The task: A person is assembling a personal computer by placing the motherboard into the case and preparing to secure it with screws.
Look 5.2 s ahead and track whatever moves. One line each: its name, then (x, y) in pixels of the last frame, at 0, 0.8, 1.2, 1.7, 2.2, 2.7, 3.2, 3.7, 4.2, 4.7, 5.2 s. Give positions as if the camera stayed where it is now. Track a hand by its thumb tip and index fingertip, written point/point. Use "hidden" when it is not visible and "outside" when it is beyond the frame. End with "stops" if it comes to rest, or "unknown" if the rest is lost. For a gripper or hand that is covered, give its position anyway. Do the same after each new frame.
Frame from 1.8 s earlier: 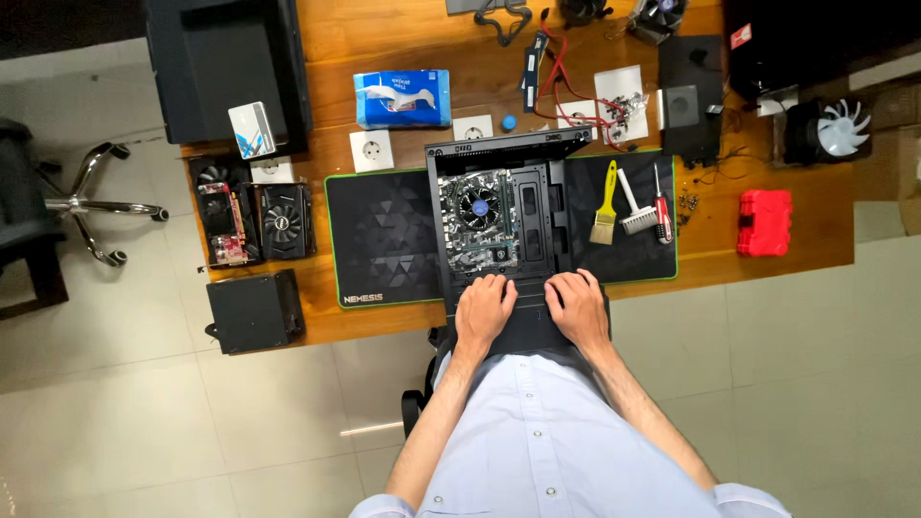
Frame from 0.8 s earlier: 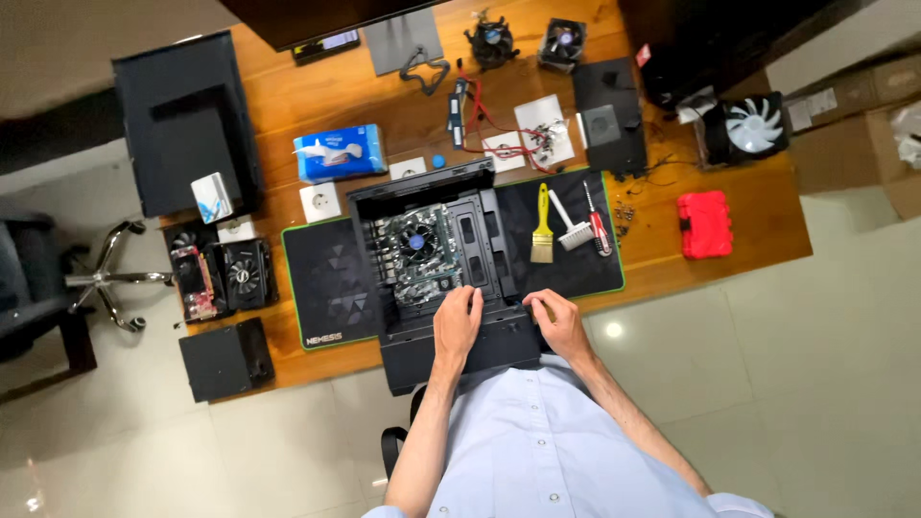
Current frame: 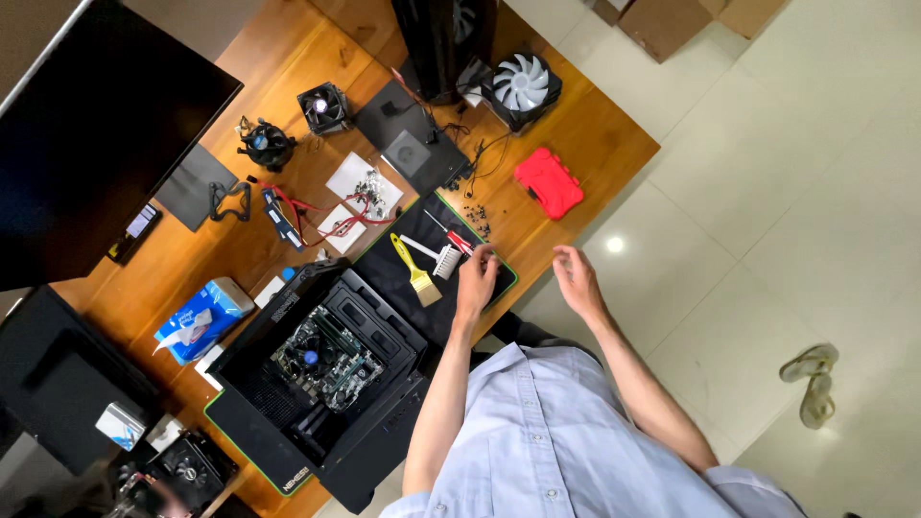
red screwdriver bit case: (548, 183) (544, 187) (539, 236) (494, 268) (443, 282) (442, 283) (448, 276) (445, 277) (451, 288) (457, 289) (459, 285)
left hand: (492, 257)/(497, 248) (528, 244)/(521, 225) (505, 234)/(492, 219) (475, 291)/(476, 262) (438, 305)/(426, 283) (438, 307)/(424, 287) (441, 302)/(430, 282) (431, 311)/(421, 295) (453, 331)/(413, 284) (454, 331)/(417, 287) (432, 293)/(422, 273)
right hand: (556, 261)/(554, 249) (544, 219)/(570, 184) (542, 265)/(563, 235) (516, 295)/(508, 252) (447, 309)/(434, 290) (446, 309)/(436, 295) (463, 299)/(454, 283) (468, 274)/(469, 241) (476, 310)/(468, 242) (486, 309)/(471, 250) (493, 305)/(479, 247)

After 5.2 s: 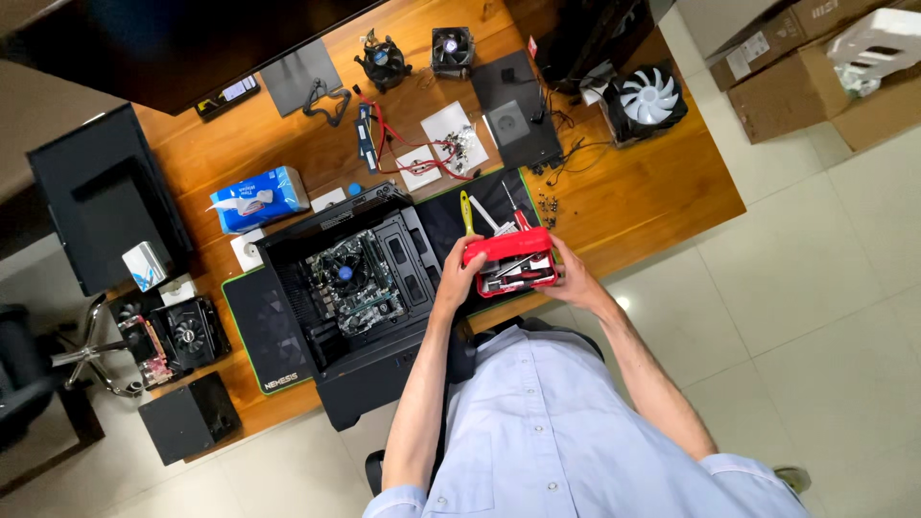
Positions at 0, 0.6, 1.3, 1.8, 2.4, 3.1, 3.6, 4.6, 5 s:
red screwdriver bit case: (511, 262) (525, 253) (530, 249) (563, 248) (616, 224) (618, 210) stops
red and black screwdriver handle: (521, 278) (521, 278) (521, 278) (521, 278) (521, 278) (521, 278) (521, 278) (631, 236) (634, 236)
left hand: (489, 257)/(484, 236) (495, 218)/(504, 227) (495, 221)/(512, 225) (536, 214)/(544, 219) (603, 203)/(601, 190) (601, 194)/(598, 181) (596, 200)/(592, 192) (598, 240)/(596, 237) (595, 241)/(597, 239)
right hand: (537, 293)/(544, 234) (546, 300)/(558, 246) (552, 300)/(563, 261) (577, 281)/(599, 254) (652, 240)/(647, 229) (651, 226)/(651, 215) (645, 230)/(650, 214) (632, 253)/(636, 240) (633, 254)/(639, 242)

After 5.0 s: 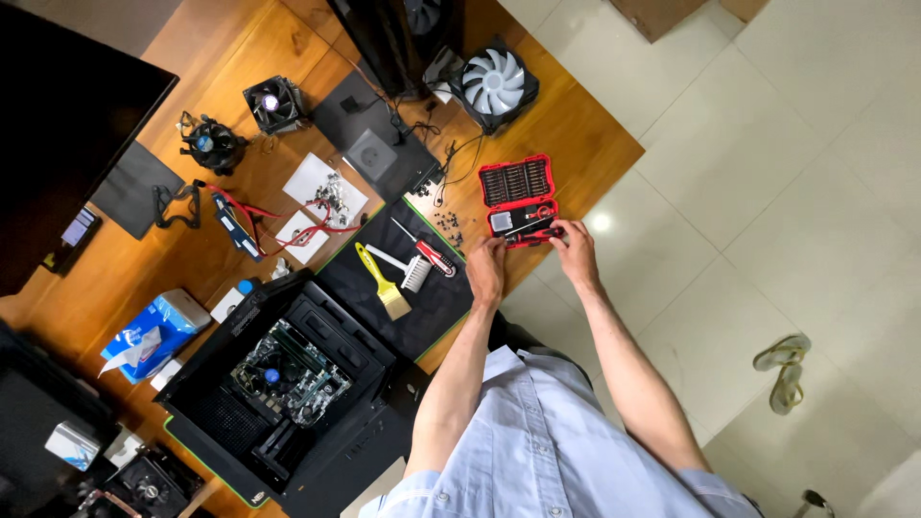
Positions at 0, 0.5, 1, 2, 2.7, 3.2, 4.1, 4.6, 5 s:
red and black screwdriver handle: (535, 235) (540, 241) (545, 259) (545, 258) (489, 262) (476, 265) (468, 270) (460, 279) (460, 278)
silver screwdriver extension shaft: (525, 226) (525, 226) (524, 228) (521, 227) (411, 249) (392, 257) (386, 271) stops
left hand: (506, 245)/(507, 240) (508, 247)/(505, 240) (502, 238)/(507, 234) (505, 239)/(507, 235) (429, 252)/(429, 241) (422, 261)/(422, 252) (409, 271)/(411, 262) (402, 278)/(405, 270) (405, 280)/(408, 270)
right hand: (550, 238)/(551, 224) (553, 246)/(554, 232) (562, 267)/(558, 254) (561, 265)/(557, 254) (499, 269)/(490, 261) (485, 272)/(475, 266) (480, 274)/(469, 271) (463, 288)/(455, 276) (465, 283)/(456, 276)

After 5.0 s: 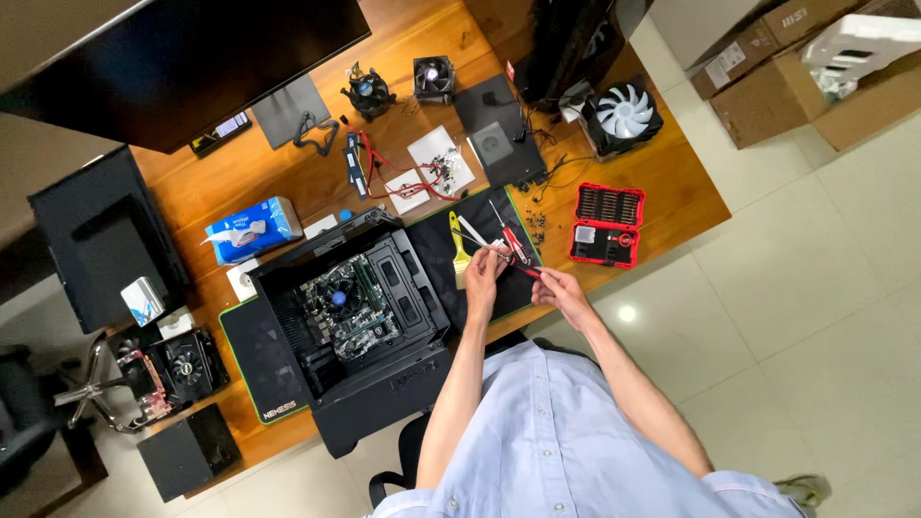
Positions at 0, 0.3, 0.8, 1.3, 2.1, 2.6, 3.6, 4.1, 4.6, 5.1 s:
red and black screwdriver handle: (531, 273) (529, 285) (537, 288) (537, 291) (554, 295) (558, 292) (574, 255) stops
silver screwdriver extension shaft: (478, 242) (483, 257) (498, 258) (499, 261) (526, 262) (541, 262) (596, 258) (594, 225) stops
left hand: (493, 251)/(496, 244) (453, 236)/(463, 227) (466, 234)/(482, 238) (464, 234)/(481, 241) (500, 233)/(519, 237) (527, 236)/(543, 243) (583, 242)/(593, 242) stops
right hand: (539, 275)/(531, 268) (524, 288)/(518, 274) (542, 276)/(529, 293) (540, 278)/(532, 294) (557, 280)/(547, 287) (551, 294)/(550, 288) (617, 255)/(608, 258) (633, 230)/(630, 225) (624, 228)/(625, 226) (621, 225)/(620, 223)

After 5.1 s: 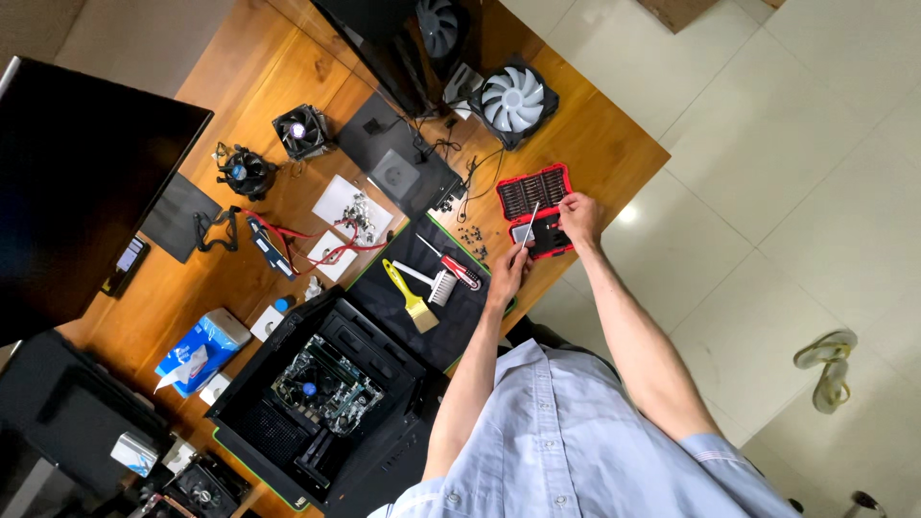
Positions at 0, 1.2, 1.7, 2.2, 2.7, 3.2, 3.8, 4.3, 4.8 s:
red and black screwdriver handle: (517, 263) (512, 269) (495, 284) (479, 302) (472, 316) (472, 325) (474, 321) (502, 313) (521, 307)
silver screwdriver extension shaft: (531, 223) (520, 231) (505, 249) (494, 273) (488, 290) (492, 298) (482, 283) (468, 294) (474, 302)
left hand: (525, 249)/(536, 243) (518, 255)/(530, 253) (499, 271)/(506, 285) (488, 287)/(491, 306) (480, 302)/(483, 320) (483, 313)/(484, 330) (480, 311)/(490, 316) (455, 298)/(464, 280) (419, 296)/(435, 285)
right hand: (560, 205)/(558, 202) (564, 207)/(560, 206) (520, 229)/(514, 225) (508, 255)/(502, 254) (498, 271)/(494, 272) (500, 275)/(501, 275) (498, 266)/(503, 272) (497, 323)/(493, 317) (517, 308)/(513, 302)

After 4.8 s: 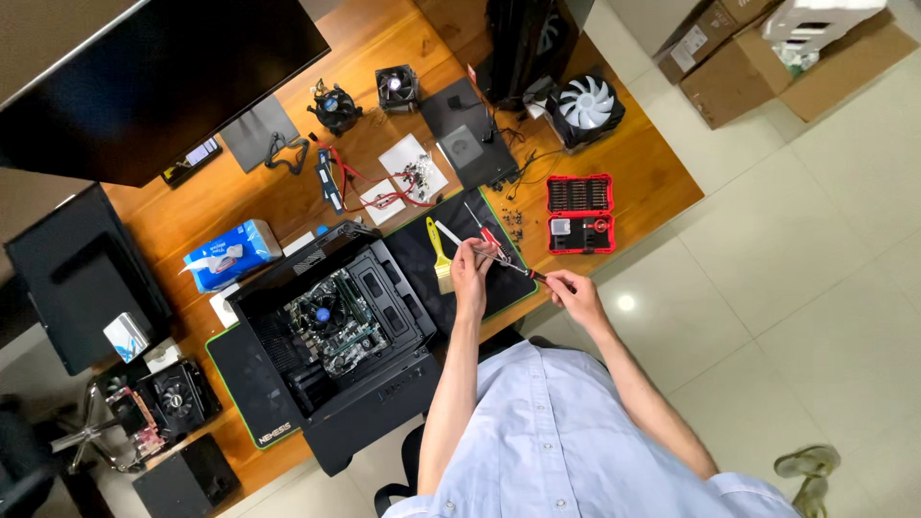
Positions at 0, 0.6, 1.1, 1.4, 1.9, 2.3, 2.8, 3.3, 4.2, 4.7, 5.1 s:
red and black screwdriver handle: (550, 282) (547, 289) (540, 289) (528, 293) (519, 287) (520, 288) (526, 285) (535, 293) (554, 297) (561, 294) (564, 282)
silver screwdriver extension shaft: (509, 265) (507, 268) (495, 270) (485, 276) (474, 276) (474, 274) (479, 276) (491, 277) (518, 279) (530, 272) (547, 258)
left hand: (464, 243)/(479, 239) (462, 245)/(478, 244) (453, 249)/(467, 250) (442, 256)/(458, 257) (428, 261)/(443, 260) (431, 259)/(446, 258) (432, 263)/(449, 262) (447, 261)/(461, 261) (481, 255)/(493, 256) (510, 250)/(517, 253) (528, 259)/(530, 253)
right hand: (546, 282)/(543, 277) (552, 277)/(542, 287) (534, 294)/(535, 286) (528, 279)/(528, 310) (530, 276)/(518, 285) (528, 276)/(524, 294) (537, 273)/(529, 289) (543, 278)/(537, 302) (557, 293)/(551, 297) (548, 295)/(546, 285) (553, 276)/(549, 277)

